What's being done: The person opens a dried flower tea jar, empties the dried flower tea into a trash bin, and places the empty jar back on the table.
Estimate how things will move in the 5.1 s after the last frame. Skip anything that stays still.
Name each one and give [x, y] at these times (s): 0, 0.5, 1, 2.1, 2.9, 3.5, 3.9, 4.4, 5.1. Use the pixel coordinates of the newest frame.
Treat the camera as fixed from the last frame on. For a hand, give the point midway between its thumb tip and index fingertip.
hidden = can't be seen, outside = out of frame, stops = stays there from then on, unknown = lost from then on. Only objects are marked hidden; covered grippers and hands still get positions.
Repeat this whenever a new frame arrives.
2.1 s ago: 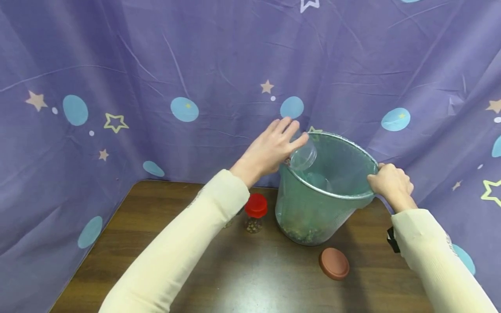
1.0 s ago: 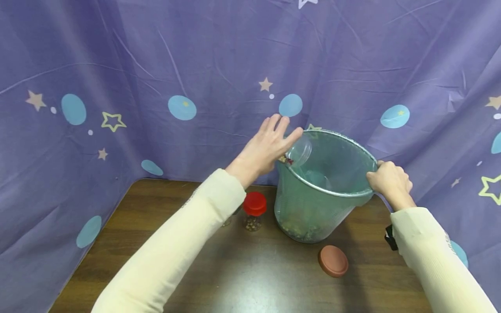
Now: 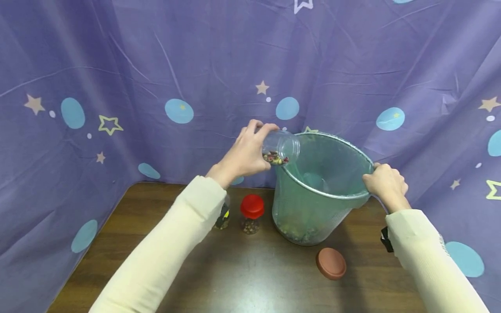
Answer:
large clear open jar: [279, 147] [279, 144] [281, 144] [293, 145] [300, 150] [297, 149] [296, 148] [299, 150] [307, 156]
left hand: [266, 146] [270, 143] [269, 138] [282, 135] [294, 142] [290, 140] [288, 138] [293, 142] [300, 154]

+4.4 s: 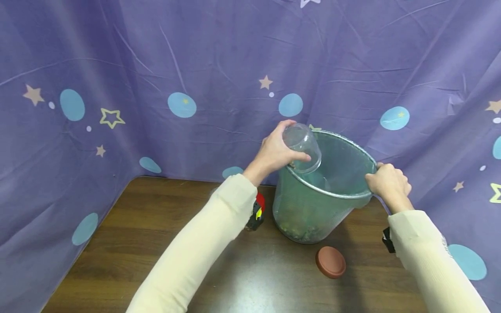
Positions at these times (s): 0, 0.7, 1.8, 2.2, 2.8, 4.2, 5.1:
large clear open jar: [302, 148] [310, 155] [307, 154] [310, 152] [303, 145] [289, 146] [276, 150]
left hand: [297, 139] [303, 152] [300, 142] [305, 141] [298, 135] [274, 139] [267, 147]

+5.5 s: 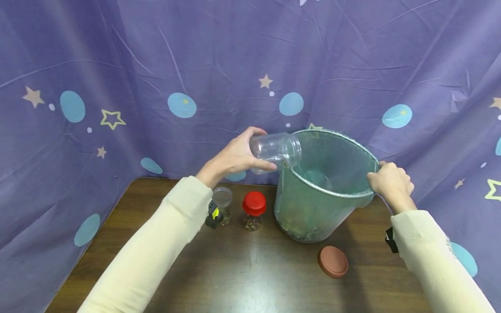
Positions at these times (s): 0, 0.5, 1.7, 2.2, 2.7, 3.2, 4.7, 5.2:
large clear open jar: [275, 152] [271, 158] [263, 158] [260, 165] [254, 173] [251, 192] [238, 229] [239, 235]
left hand: [265, 150] [263, 157] [257, 155] [256, 163] [248, 172] [245, 190] [234, 225] [235, 233]

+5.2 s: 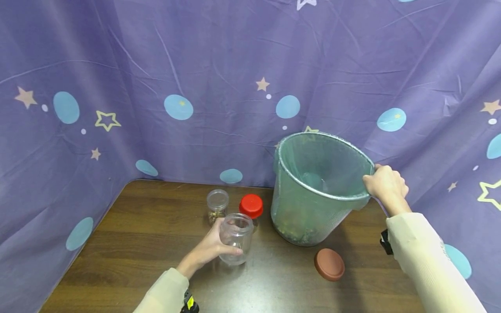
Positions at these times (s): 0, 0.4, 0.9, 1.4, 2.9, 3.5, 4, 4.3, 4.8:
large clear open jar: [236, 238] [237, 243] [238, 246] [238, 247] [238, 255] stops
left hand: [231, 236] [232, 240] [233, 242] [234, 244] [234, 259] stops

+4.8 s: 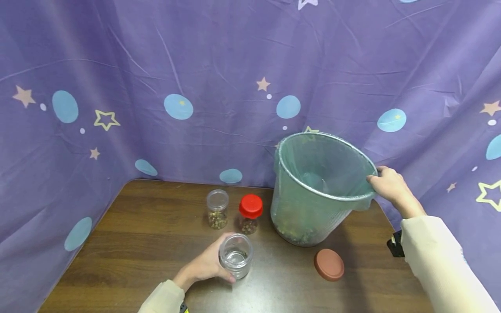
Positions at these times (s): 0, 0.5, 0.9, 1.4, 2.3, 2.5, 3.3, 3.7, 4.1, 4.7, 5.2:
left hand: [232, 259] [233, 257] [229, 254] [227, 249] [217, 230] [216, 228] [217, 224] [219, 221] [223, 221] [228, 216] [233, 213]
right hand: [366, 172] [364, 173] [364, 174] [369, 173] [376, 173] [378, 173] [348, 178] [326, 187] [298, 197] [265, 216] [263, 218]

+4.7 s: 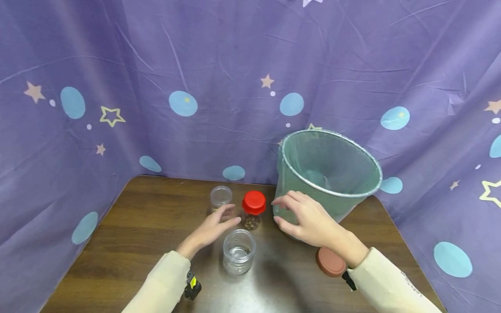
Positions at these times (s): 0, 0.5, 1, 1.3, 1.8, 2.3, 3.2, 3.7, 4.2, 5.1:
left hand: [231, 212] [236, 209] [241, 207] [244, 204] [245, 209] [250, 214] [252, 211] [255, 205] [257, 206] [259, 209]
right hand: [269, 212] [266, 215] [267, 214] [267, 217] [268, 218] [268, 218] [265, 213] [263, 204] [259, 199] [258, 201]

